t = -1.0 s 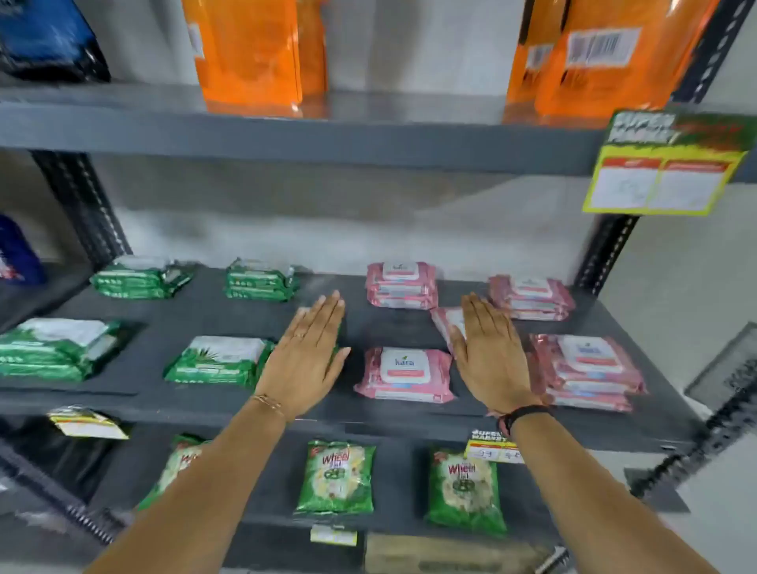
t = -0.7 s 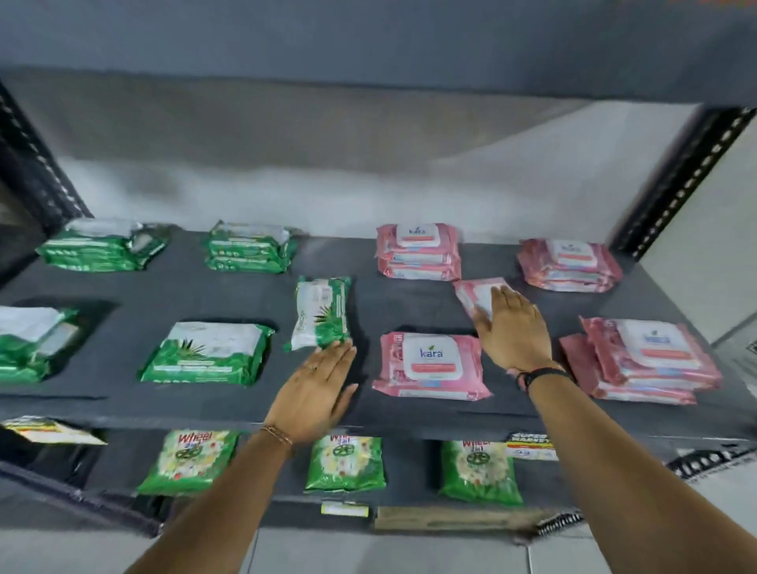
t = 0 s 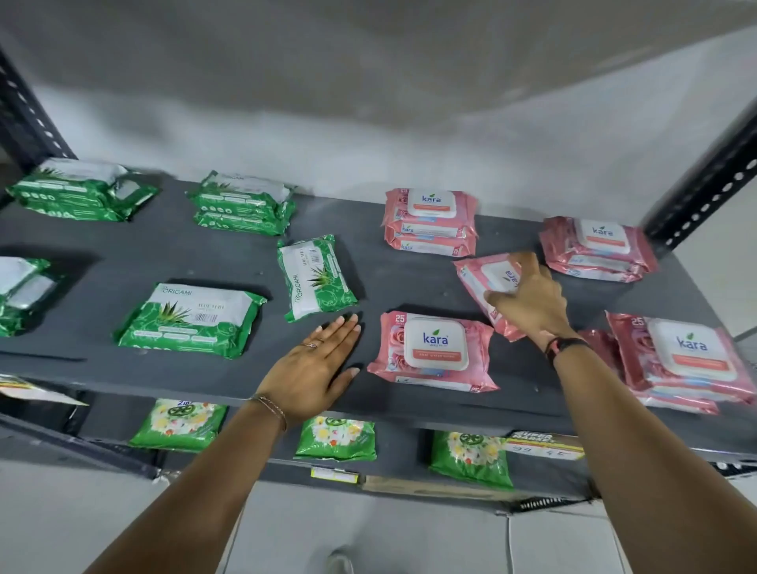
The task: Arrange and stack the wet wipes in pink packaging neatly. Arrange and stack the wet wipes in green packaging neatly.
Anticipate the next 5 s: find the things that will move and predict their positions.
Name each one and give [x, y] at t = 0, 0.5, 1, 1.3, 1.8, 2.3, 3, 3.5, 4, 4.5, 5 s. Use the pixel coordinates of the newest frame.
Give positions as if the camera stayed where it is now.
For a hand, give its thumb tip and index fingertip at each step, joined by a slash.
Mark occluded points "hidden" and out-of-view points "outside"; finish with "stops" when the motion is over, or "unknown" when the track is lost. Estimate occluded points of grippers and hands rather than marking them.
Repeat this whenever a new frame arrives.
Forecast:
pink Kara wet wipes pack: [499, 293] [432, 335] [443, 345] [443, 345] [434, 343] [430, 335] stops
green Origami wet wipes pack: [316, 277] [316, 277] [316, 277] [316, 277] [316, 277] [316, 277] [316, 277] [299, 276] [310, 276] [178, 295] [167, 305]
left hand: [364, 361]/[355, 323] [364, 359]/[351, 330] [364, 360]/[351, 331] [364, 359]/[351, 330] [364, 360]/[352, 329] [365, 360]/[352, 330] [364, 358]/[352, 336] [172, 319]/[170, 289] [119, 338]/[128, 299] [125, 339]/[132, 312] [124, 339]/[133, 312]
right hand: [489, 295]/[509, 261] [441, 367]/[418, 300] [433, 333]/[429, 288] [428, 341]/[412, 294] [447, 380]/[407, 309] [437, 366]/[420, 286] [419, 363]/[427, 281] [294, 282]/[316, 259] [284, 283]/[316, 247] [163, 322]/[160, 266] [146, 331]/[127, 294]

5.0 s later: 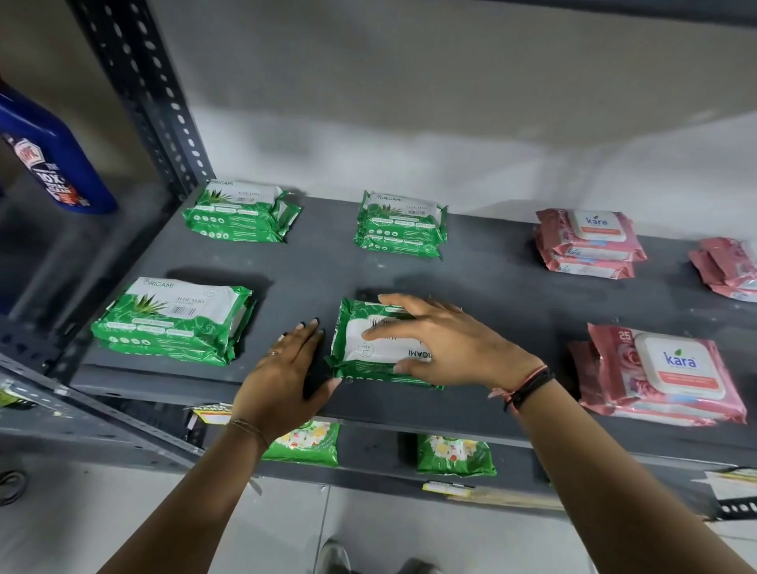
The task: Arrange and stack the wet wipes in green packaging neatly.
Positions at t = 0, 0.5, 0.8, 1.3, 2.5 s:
green Origami wet wipes pack: [388, 337] [392, 351] [382, 347] [385, 338] [428, 345]
left hand: [341, 370]/[317, 337] [342, 367]/[316, 336] [341, 366]/[317, 337] [342, 371]/[317, 336] [442, 313]/[407, 274]
right hand: [387, 366]/[358, 327] [457, 326]/[364, 309] [407, 363]/[373, 305] [397, 371]/[393, 295] [640, 341]/[647, 298]

